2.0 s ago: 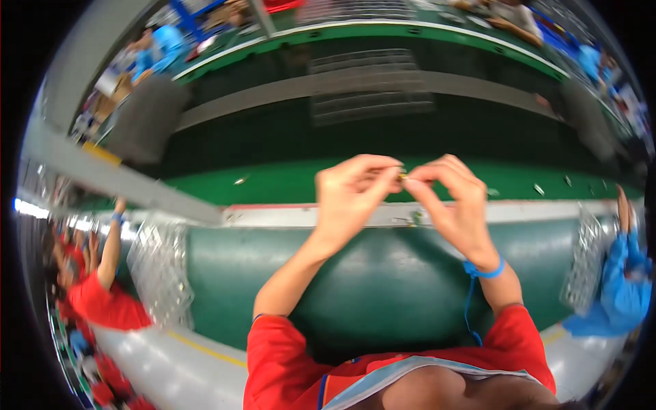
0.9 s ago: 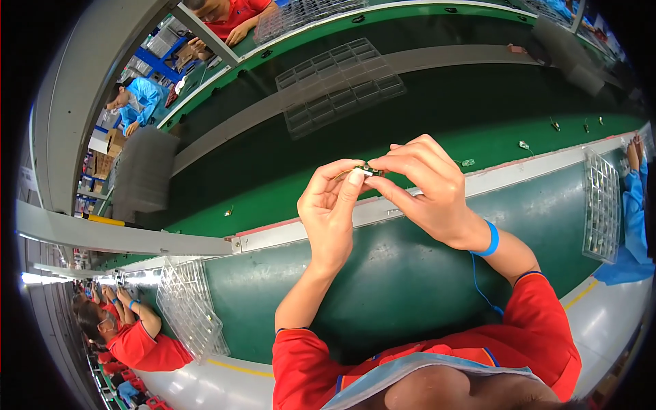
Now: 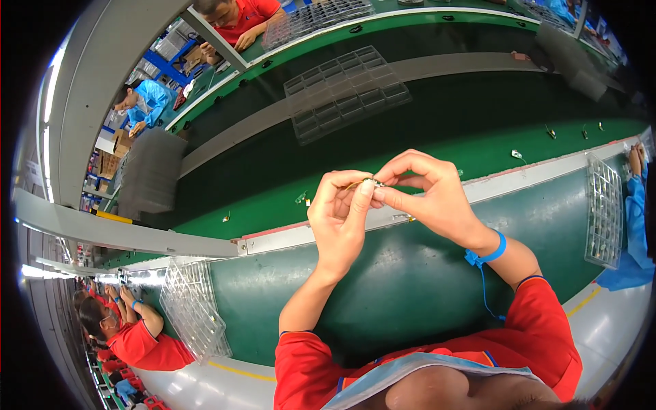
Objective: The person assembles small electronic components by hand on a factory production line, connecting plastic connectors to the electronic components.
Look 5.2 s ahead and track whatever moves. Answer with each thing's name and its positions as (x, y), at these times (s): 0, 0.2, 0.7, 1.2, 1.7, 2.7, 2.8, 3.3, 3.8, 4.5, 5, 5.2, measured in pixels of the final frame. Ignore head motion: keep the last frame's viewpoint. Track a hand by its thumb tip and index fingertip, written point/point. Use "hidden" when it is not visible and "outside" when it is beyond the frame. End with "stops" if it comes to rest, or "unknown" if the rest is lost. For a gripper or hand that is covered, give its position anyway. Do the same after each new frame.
small green circuit board with wire: (376, 184) (379, 187) (375, 185) (352, 167) (276, 204) stops
small green circuit board with wire: (409, 214) (409, 214) (409, 214) (409, 214) (409, 214) (409, 214) (409, 214) (409, 214) (409, 214) (407, 213) (379, 192) (362, 190)
left hand: (369, 185)/(366, 177) (370, 187)/(367, 180) (370, 187)/(378, 178) (341, 168)/(344, 158) (354, 181)/(352, 173) (263, 204)/(266, 193) (271, 208)/(273, 200) (333, 189)/(329, 164) (280, 232)/(283, 219) (391, 215)/(397, 204) (376, 204)/(379, 193) (362, 197)/(369, 183)
right hand: (381, 195)/(380, 181) (382, 197)/(384, 184) (385, 200)/(380, 186) (395, 181)/(392, 162) (437, 181)/(431, 171) (422, 166)/(423, 159) (411, 168)/(411, 162) (351, 182)/(345, 165) (427, 135)/(421, 117) (442, 184)/(444, 171) (414, 185)/(405, 172) (412, 201)/(400, 193)

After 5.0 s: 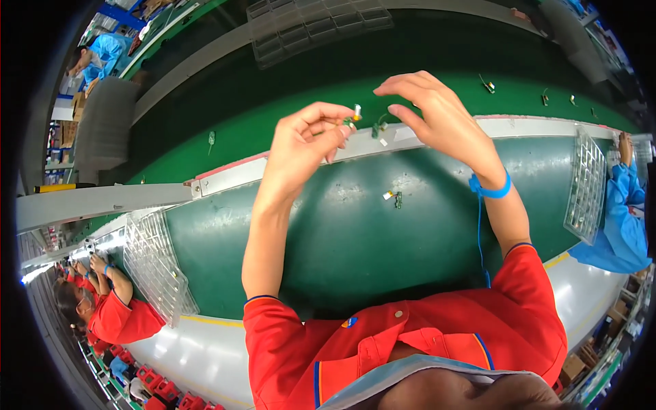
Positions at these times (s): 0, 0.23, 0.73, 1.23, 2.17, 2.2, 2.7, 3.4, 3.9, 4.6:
small green circuit board with wire: (353, 118) (333, 114) (334, 112) (347, 122) (361, 131) (362, 130) (374, 123) (379, 127) (383, 126) (376, 130)
small green circuit board with wire: (378, 130) (380, 131) (391, 139) (403, 147) stops
left hand: (348, 132)/(353, 120) (331, 123)/(340, 108) (335, 119)/(344, 105) (347, 129)/(354, 106) (359, 130)/(360, 117) (360, 130)/(361, 117) (370, 133)/(369, 118) (363, 135)/(359, 125) (357, 130)/(354, 121) (352, 132)/(351, 126)
right hand: (394, 114)/(383, 98) (388, 133)/(374, 123) (396, 133)/(390, 131) (400, 142)/(380, 125) (390, 138)/(387, 133) (389, 140)/(387, 134) (387, 134)/(390, 129) (383, 140)/(386, 135) (382, 141)/(389, 122) (381, 144)/(379, 129)

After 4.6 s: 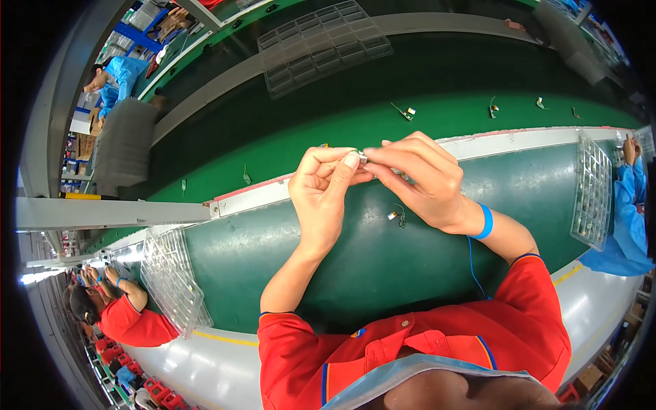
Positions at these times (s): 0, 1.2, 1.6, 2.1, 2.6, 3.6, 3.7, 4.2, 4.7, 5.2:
small green circuit board with wire: (362, 157) (335, 199) (319, 204) (272, 193) (225, 183) stops
small green circuit board with wire: (367, 138) (367, 138) (367, 138) (334, 152) (301, 166) (303, 172) (300, 172) (294, 175) (288, 184) (288, 187)
left hand: (351, 158)/(350, 153) (369, 177)/(377, 185) (344, 178)/(349, 190) (286, 167)/(286, 161) (297, 168)/(301, 157) (311, 175)/(312, 160) (308, 174)/(310, 160) (303, 173)/(306, 161) (304, 177)/(304, 167) (310, 177)/(306, 175)
right hand: (378, 167)/(373, 154) (393, 191)/(374, 178) (367, 188)/(353, 179) (295, 151)/(294, 143) (318, 167)/(317, 156) (324, 168)/(325, 165) (323, 169)/(325, 165) (323, 176)/(318, 162) (323, 182)/(316, 170) (327, 186)/(319, 174)

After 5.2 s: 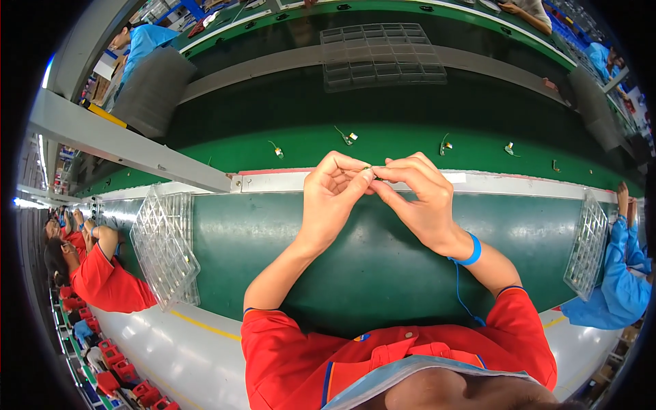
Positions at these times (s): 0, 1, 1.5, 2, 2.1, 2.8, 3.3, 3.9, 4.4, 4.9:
small green circuit board with wire: (371, 171) (377, 155) (367, 134) stops
small green circuit board with wire: (350, 138) (328, 139) (367, 143) (371, 152) (372, 156) (378, 150) (381, 150) (382, 157) (387, 165) (399, 141)
left hand: (367, 173)/(363, 170) (317, 139)/(313, 145) (361, 149)/(360, 146) (366, 151)/(368, 146) (367, 154)/(370, 151) (371, 154)/(374, 152) (369, 154)/(373, 151) (371, 160)/(371, 158) (375, 166)/(376, 161) (328, 132)/(324, 131)
right hand: (379, 186)/(379, 172) (380, 164)/(384, 156) (377, 153)/(380, 143) (387, 162)/(384, 157) (385, 167)/(384, 161) (382, 162)/(386, 153) (385, 160)/(389, 146) (384, 167)/(387, 156) (388, 171)/(387, 163) (400, 149)/(400, 141)

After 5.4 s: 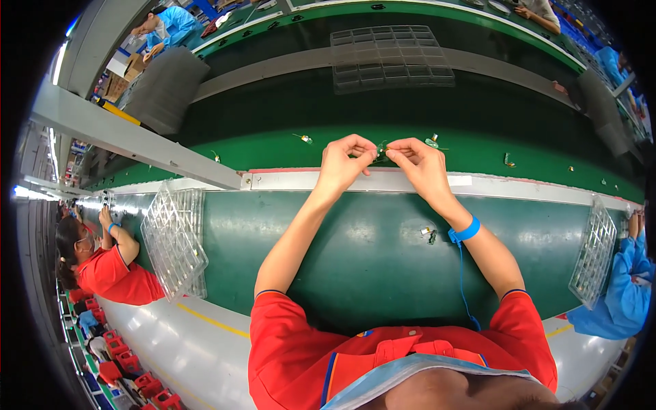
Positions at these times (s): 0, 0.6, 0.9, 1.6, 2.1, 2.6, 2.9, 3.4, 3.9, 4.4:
small green circuit board with wire: (376, 153) (388, 153) (393, 151) (390, 158) (391, 156) (398, 178) (396, 178) (406, 185) (404, 183) (391, 195)
left hand: (372, 152)/(371, 148) (380, 158)/(383, 149) (383, 160)/(385, 150) (374, 156)/(377, 152) (376, 162)/(378, 150) (380, 181)/(379, 169) (378, 187)/(375, 174) (379, 193)/(373, 178) (375, 187)/(378, 178) (374, 204)/(380, 191)
right hand: (390, 155)/(392, 145) (394, 161)/(395, 157) (396, 157)/(397, 155) (390, 167)/(390, 159) (393, 165)/(391, 148) (394, 180)/(387, 168) (393, 189)/(386, 172) (393, 196)/(386, 179) (393, 200)/(393, 182) (393, 204)/(391, 192)

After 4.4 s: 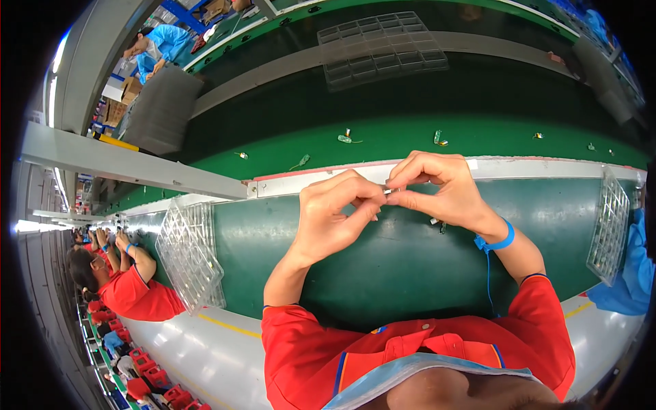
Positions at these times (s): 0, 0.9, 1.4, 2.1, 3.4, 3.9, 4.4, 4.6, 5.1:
small green circuit board with wire: (388, 191) (392, 175) (421, 126) hidden (388, 137) hidden hidden hidden hidden
small green circuit board with wire: (344, 137) (344, 137) (344, 137) (378, 147) (386, 148) (384, 145) (383, 149) stops
left hand: (378, 200)/(382, 186) (376, 175)/(374, 172) (308, 147)/(310, 137) (373, 146)/(374, 138) (384, 152)/(384, 144) (377, 147)/(377, 142) (378, 150)/(378, 145) (378, 150)/(377, 146) (382, 154)/(383, 149)
right hand: (396, 198)/(393, 186) (393, 178)/(391, 171) (423, 126)/(424, 121) (392, 151)/(391, 141) (394, 150)/(393, 150) (392, 157)/(395, 141) (393, 159)/(393, 144) (393, 160)/(394, 144) (394, 162)/(394, 154)

